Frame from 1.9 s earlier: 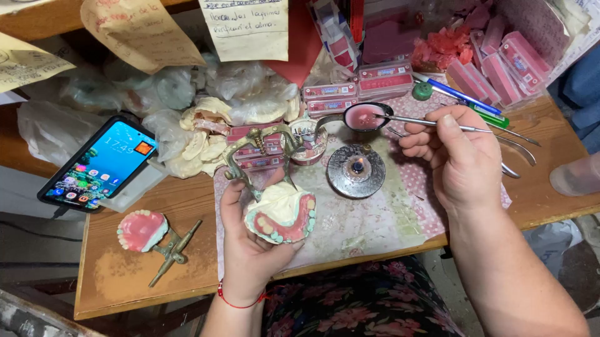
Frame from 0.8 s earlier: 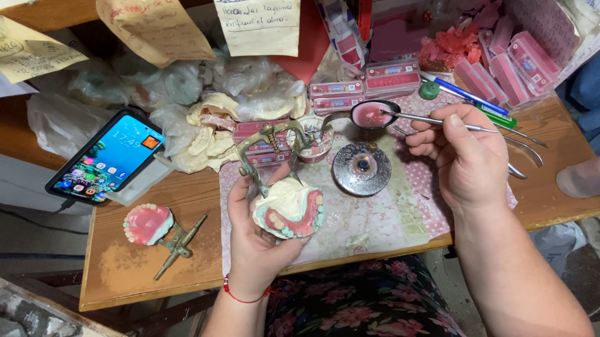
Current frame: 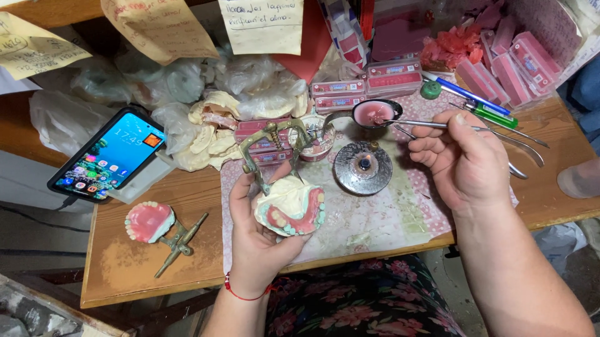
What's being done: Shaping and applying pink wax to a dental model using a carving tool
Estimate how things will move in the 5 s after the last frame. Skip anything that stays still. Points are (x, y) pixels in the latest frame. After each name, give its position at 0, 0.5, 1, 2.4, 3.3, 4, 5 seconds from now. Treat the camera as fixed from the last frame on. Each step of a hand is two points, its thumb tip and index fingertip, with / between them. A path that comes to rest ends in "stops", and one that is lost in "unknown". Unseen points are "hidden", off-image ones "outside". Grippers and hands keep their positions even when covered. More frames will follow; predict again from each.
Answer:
dental model with pink wax on brass articulator: (285, 188) (301, 187) (306, 187) (302, 190) (299, 189) (303, 187) (305, 187)
metal wax carving tool: (438, 125) (423, 159) (395, 189) (395, 207) (449, 123) (443, 124) (426, 151)
left hand: (310, 231)/(255, 175) (305, 230)/(269, 174) (307, 231)/(279, 168) (310, 233)/(275, 165) (317, 232)/(273, 166) (313, 232)/(274, 167) (305, 230)/(278, 167)
right hand: (455, 118)/(438, 120) (440, 153)/(424, 154) (411, 182)/(397, 183) (407, 214)/(391, 207) (465, 112)/(449, 115) (453, 118)/(437, 116) (441, 142)/(423, 145)

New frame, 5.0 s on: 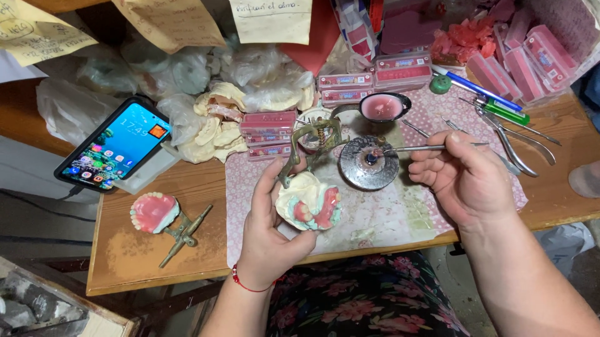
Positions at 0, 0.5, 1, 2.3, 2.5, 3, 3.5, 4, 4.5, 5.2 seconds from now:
metal wax carving tool: (433, 148) (407, 177) (404, 184) (405, 190) (404, 187) (397, 189) (400, 189) (396, 213) (395, 221) (410, 215)
left hand: (309, 226)/(282, 162) (309, 228)/(286, 163) (310, 229)/(286, 163) (319, 228)/(283, 164) (319, 229)/(280, 163) (314, 235)/(276, 169) (318, 234)/(279, 166) (315, 232)/(286, 167) stops
right hand: (450, 139)/(431, 142) (425, 166)/(406, 172) (421, 178)/(402, 180) (419, 187)/(399, 186) (423, 182)/(402, 181) (418, 179)/(398, 183) (421, 183)/(400, 183) (407, 215)/(387, 213) (404, 228)/(383, 218) (422, 223)/(401, 213)

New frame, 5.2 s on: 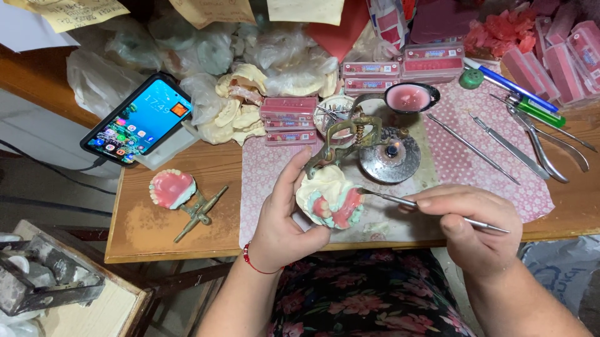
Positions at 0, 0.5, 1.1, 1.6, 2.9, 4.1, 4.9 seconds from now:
dental model with pink wax on brass articulator: (332, 180) (324, 167) stops
metal wax carving tool: (432, 210) (453, 158) (457, 162) (463, 161) (479, 114) (480, 138) (423, 181)
left hand: (328, 221)/(310, 153) (321, 213)/(298, 146) stops
right hand: (445, 219)/(423, 208) (457, 156)/(445, 151) (462, 158)/(449, 154) (477, 155)/(454, 153) (493, 108)/(477, 109) (500, 132)/(478, 132) (445, 172)/(425, 175)

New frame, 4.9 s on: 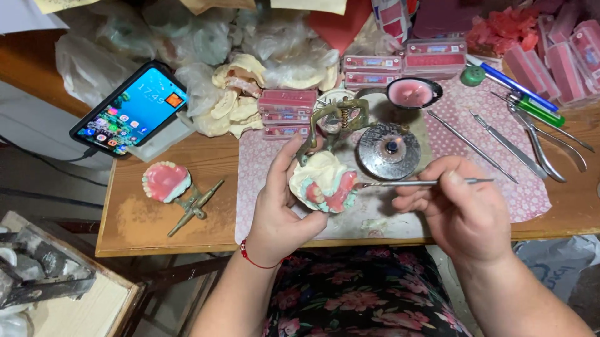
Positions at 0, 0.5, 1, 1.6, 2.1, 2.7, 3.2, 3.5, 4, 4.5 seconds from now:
metal wax carving tool: (425, 183) (425, 194) (424, 202) (429, 203) (447, 185) (490, 119) (482, 119) (479, 137) (456, 148) (431, 177)
right hand: (448, 174)/(427, 177) (439, 195)/(422, 191) (437, 205)/(421, 198) (440, 211)/(425, 201) (466, 193)/(449, 184) (504, 113)/(483, 110) (503, 112)/(478, 111) (496, 129)/(471, 128) (481, 142)/(456, 141) (455, 167)/(431, 171)

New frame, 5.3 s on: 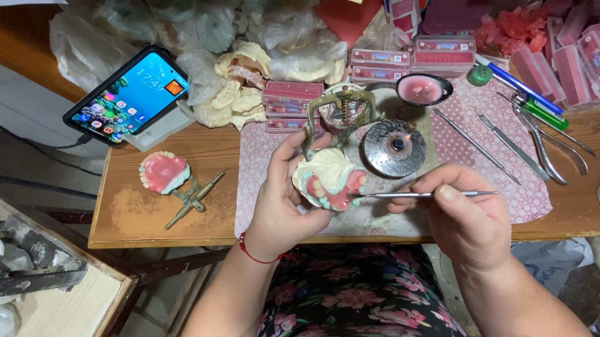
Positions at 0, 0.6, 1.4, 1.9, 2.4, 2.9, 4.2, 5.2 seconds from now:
dental model with pink wax on brass articulator: (331, 159) (331, 159) (334, 161) (334, 164) (334, 163) (332, 162) (329, 161) (318, 161)
metal wax carving tool: (424, 195) (425, 194) (420, 203) (419, 206) (419, 203) (423, 206) (413, 228) (448, 155)
right hand: (439, 192)/(416, 190) (438, 197)/(414, 191) (424, 206)/(403, 201) (418, 210)/(400, 201) (427, 208)/(407, 199) (434, 216)/(413, 202) (421, 246)/(397, 224) (464, 151)/(447, 149)

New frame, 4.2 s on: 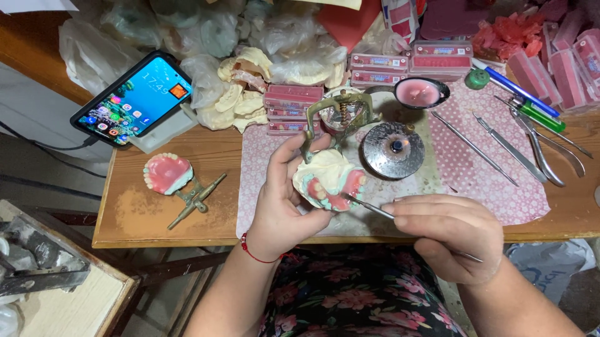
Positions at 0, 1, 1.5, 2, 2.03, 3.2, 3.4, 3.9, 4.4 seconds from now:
dental model with pink wax on brass articulator: (331, 162) (320, 161) (314, 166) (304, 170) (304, 170) (301, 162) (304, 164) (306, 162) (311, 177)
metal wax carving tool: (413, 227) (448, 156) (459, 158) (461, 159) (461, 159) (495, 121) (490, 121) (475, 143) (462, 153)
left hand: (335, 208)/(304, 140) (340, 207)/(297, 142) (340, 208)/(317, 148) (333, 212)/(288, 156) (331, 214)/(286, 156) (329, 201)/(308, 154) (331, 206)/(307, 153) (331, 203)/(311, 177) (343, 200)/(293, 150)
right hand: (421, 244)/(398, 223) (464, 151)/(447, 150) (469, 150)/(453, 150) (471, 151)/(456, 152) (471, 151)/(456, 152) (512, 111)/(489, 111) (508, 112)/(487, 113) (496, 136)/(472, 136) (486, 147)/(464, 148)

